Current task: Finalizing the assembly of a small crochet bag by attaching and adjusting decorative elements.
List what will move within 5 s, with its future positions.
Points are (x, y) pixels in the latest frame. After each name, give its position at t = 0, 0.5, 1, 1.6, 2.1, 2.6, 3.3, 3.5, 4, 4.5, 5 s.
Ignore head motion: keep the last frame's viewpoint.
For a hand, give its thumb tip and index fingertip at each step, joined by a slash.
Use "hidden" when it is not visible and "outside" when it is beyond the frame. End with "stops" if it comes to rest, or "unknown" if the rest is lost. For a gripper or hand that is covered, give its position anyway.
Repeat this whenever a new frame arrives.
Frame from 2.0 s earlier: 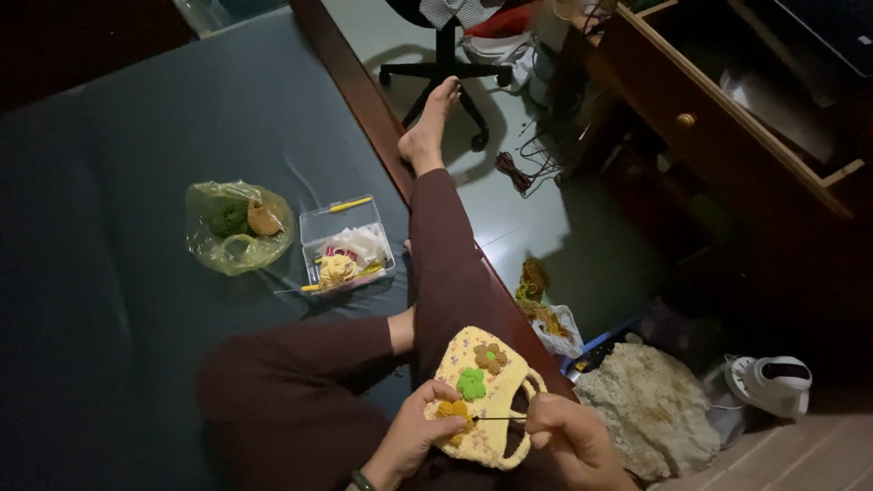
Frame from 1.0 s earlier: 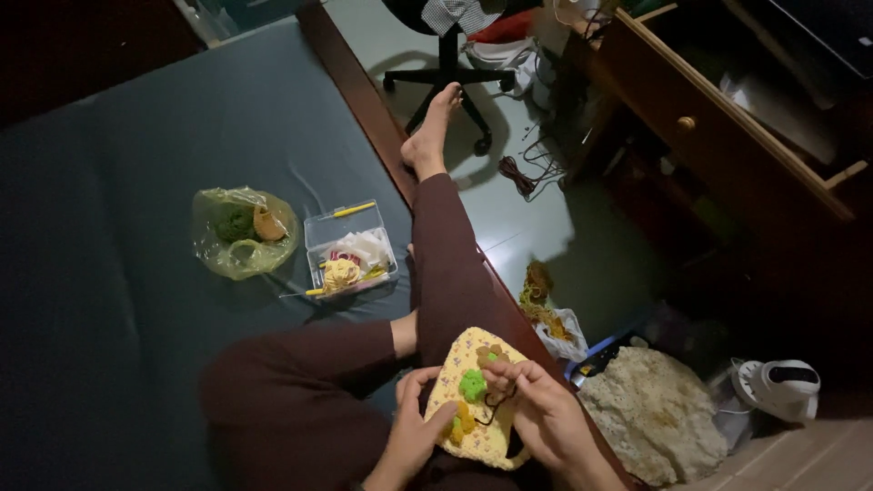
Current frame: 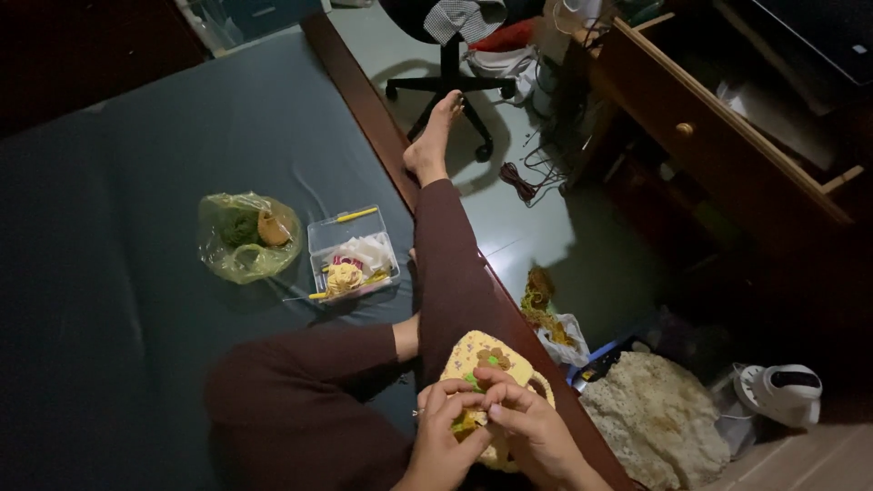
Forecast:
yellow crochet bag with flowers: (488, 398) (488, 398) (488, 398) (483, 359) (466, 340) (449, 335) (444, 347) (443, 366) (446, 355) (454, 357) (456, 355)
needle with dark yarn: (483, 406) (485, 413) (487, 419) (491, 368) (485, 328) (428, 344) (435, 370) (437, 377) (443, 396) (440, 388) (440, 386)
left hand: (494, 430)/(487, 406) (480, 418)/(477, 419) (469, 427)/(462, 420) (435, 356)/(447, 324) (487, 424)/(493, 409) (414, 398)/(420, 369) (397, 365)/(419, 341) (405, 367)/(418, 349) (408, 364)/(429, 344) (418, 365)/(445, 348) (421, 367)/(444, 361)
right hand: (492, 409)/(491, 415) (495, 410)/(494, 414) (514, 414)/(508, 411) (493, 376)/(487, 349) (491, 328)/(497, 296) (437, 360)/(420, 340) (448, 395)/(423, 359) (446, 416)/(420, 383) (457, 414)/(444, 404) (450, 400)/(444, 394) (451, 396)/(447, 394)

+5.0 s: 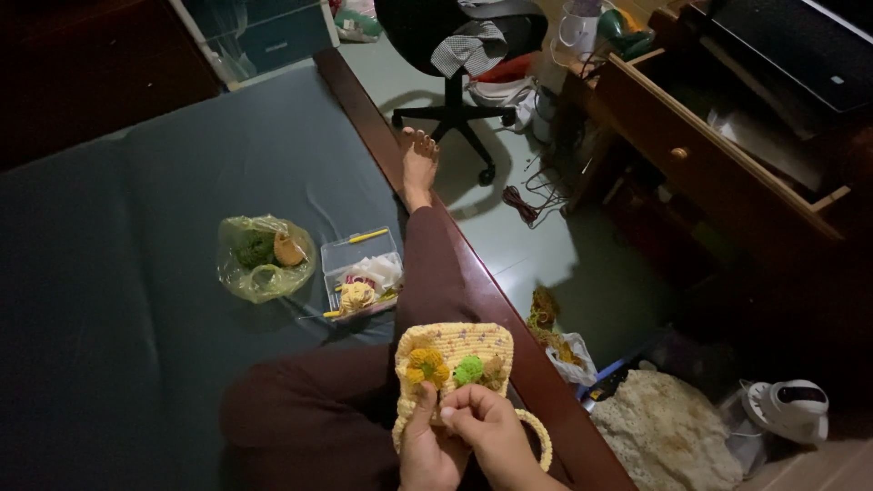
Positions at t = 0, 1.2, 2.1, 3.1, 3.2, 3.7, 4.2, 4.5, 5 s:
yellow crochet bag with flowers: (454, 375) (468, 362) (473, 371) (470, 393) (471, 393) (472, 394) (470, 393) (467, 394) (470, 402)
needle with dark yarn: (439, 406) (456, 387) (476, 403) (470, 426) (471, 433) (470, 432) (465, 429) (461, 435) (466, 449)
left hand: (420, 388)/(443, 382) (439, 421)/(434, 388) (467, 396)/(453, 363) (450, 432)/(456, 418) (450, 436)/(457, 422) (448, 441)/(452, 430) (446, 438)/(450, 427) (439, 435)/(439, 424) (440, 456)/(436, 449)
right hand: (450, 417)/(446, 415) (462, 387)/(463, 402) (482, 402)/(481, 405) (478, 443)/(477, 439) (480, 446)/(478, 442) (478, 445)/(479, 444) (472, 438)/(472, 437) (469, 447)/(467, 443) (472, 459)/(473, 459)

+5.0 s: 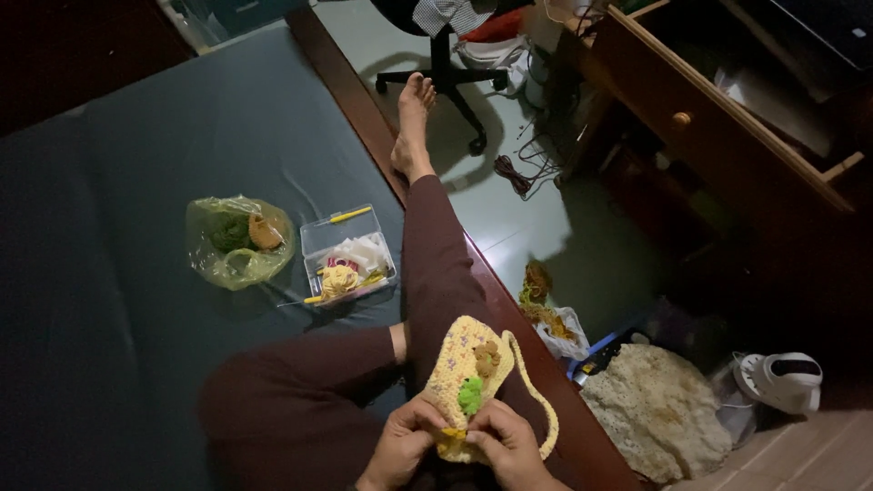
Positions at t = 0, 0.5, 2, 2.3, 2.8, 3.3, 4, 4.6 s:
needle with dark yarn: (467, 430) (472, 425) (469, 319) (455, 313) (467, 309) (468, 308) (450, 367) (449, 369)
left hand: (441, 437)/(436, 431) (443, 426)/(445, 425) (446, 385)/(414, 358) (449, 391)/(421, 350) (448, 393)/(428, 354) (448, 393)/(417, 346) (434, 387)/(438, 382) (437, 387)/(440, 382)
right hand: (473, 439)/(474, 439) (473, 436)/(485, 412) (477, 301)/(467, 302) (455, 309)/(447, 311) (470, 297)/(463, 297) (474, 297)/(465, 295) (466, 372)/(457, 370) (458, 368)/(453, 373)

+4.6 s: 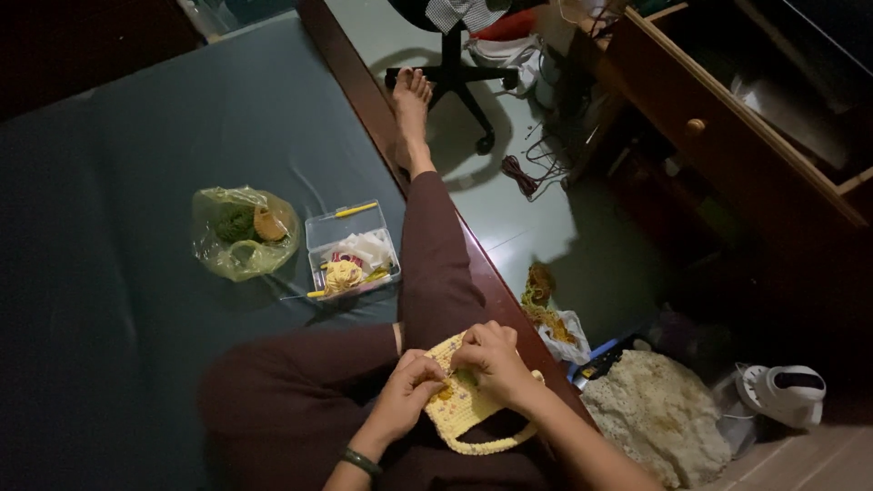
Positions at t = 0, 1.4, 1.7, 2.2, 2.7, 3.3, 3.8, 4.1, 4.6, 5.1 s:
needle with dark yarn: (452, 368) (451, 373) (444, 374) (483, 339) (480, 337) (471, 400) (468, 403) stops
left hand: (439, 386)/(442, 381) (438, 380)/(440, 374) (436, 381)/(440, 374) (442, 383)/(435, 358) (448, 395)/(429, 341) (451, 407)/(442, 360) (448, 413)/(437, 360) stops
right hand: (461, 368)/(456, 373) (452, 389)/(453, 375) (449, 386)/(445, 375) (489, 333)/(484, 335) (482, 336)/(476, 330) (486, 413)/(478, 408) (484, 418)/(476, 408) stops

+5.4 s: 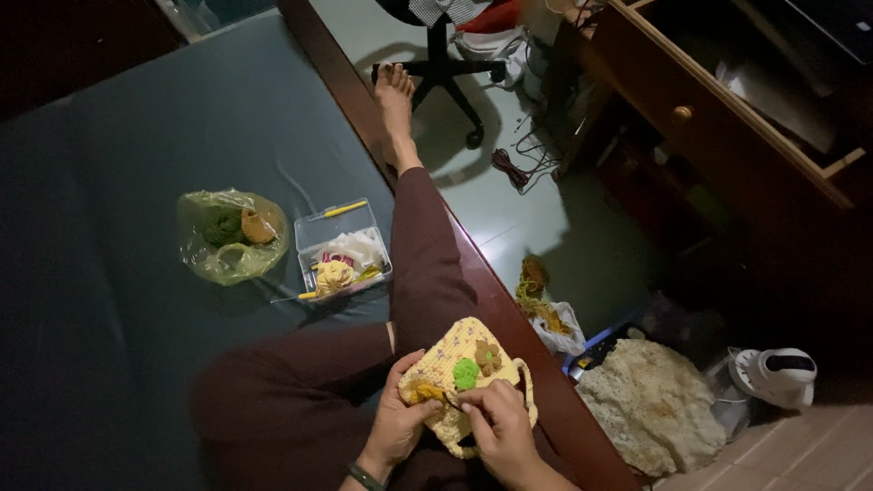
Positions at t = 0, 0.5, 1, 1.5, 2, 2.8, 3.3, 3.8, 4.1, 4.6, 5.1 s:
yellow crochet bag with flowers: (461, 382) (463, 381) (462, 381) (466, 402) (465, 399) (460, 384) stops
needle with dark yarn: (454, 398) (456, 400) (452, 382) (458, 348) (456, 340) (456, 394) (451, 423) stops
left hand: (441, 409)/(423, 355) (442, 410)/(427, 357) (445, 413)/(427, 346) (441, 412)/(431, 348) (445, 411)/(435, 352) (433, 405)/(424, 352) (435, 424)/(431, 373) stops
right hand: (468, 410)/(460, 404) (464, 408)/(467, 403) (462, 395)/(447, 380) (461, 339)/(462, 348) (458, 344)/(453, 343) (470, 405)/(459, 402) (464, 435)/(454, 430) (465, 435)/(454, 427) stops

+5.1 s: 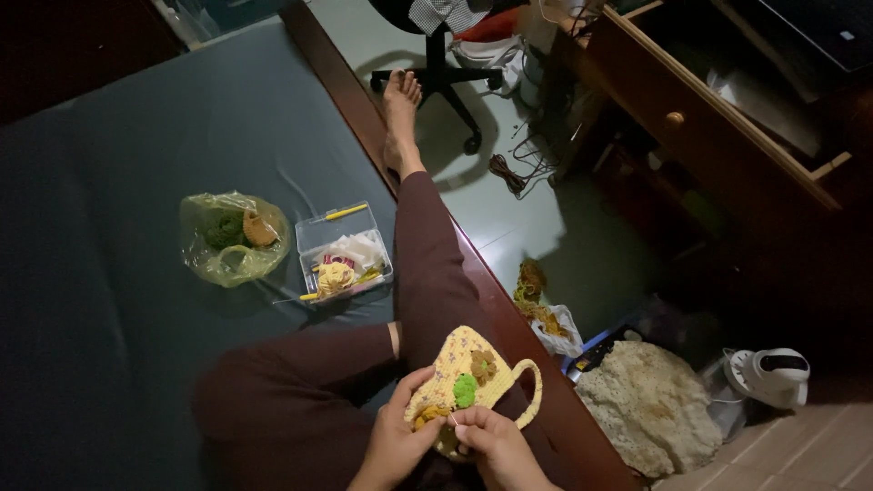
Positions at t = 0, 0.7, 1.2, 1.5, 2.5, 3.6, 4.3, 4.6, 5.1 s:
yellow crochet bag with flowers: (460, 387) (463, 388) (467, 392) (466, 392) (467, 391) (475, 395) (476, 394) (479, 392) (490, 385)
left hand: (439, 425)/(432, 374) (431, 403)/(436, 370) (438, 411)/(448, 378) (433, 409)/(445, 375) (427, 394)/(429, 405) (444, 416)/(433, 419) (447, 399)/(441, 404) (448, 398)/(445, 396) (459, 415)/(437, 379)
right hand: (462, 431)/(452, 424) (470, 433)/(467, 431) (473, 437)/(468, 437) (473, 437)/(471, 436) (473, 437)/(473, 435) (475, 441)/(478, 442) (474, 436)/(471, 436) (476, 429)/(472, 426) (491, 441)/(469, 404)

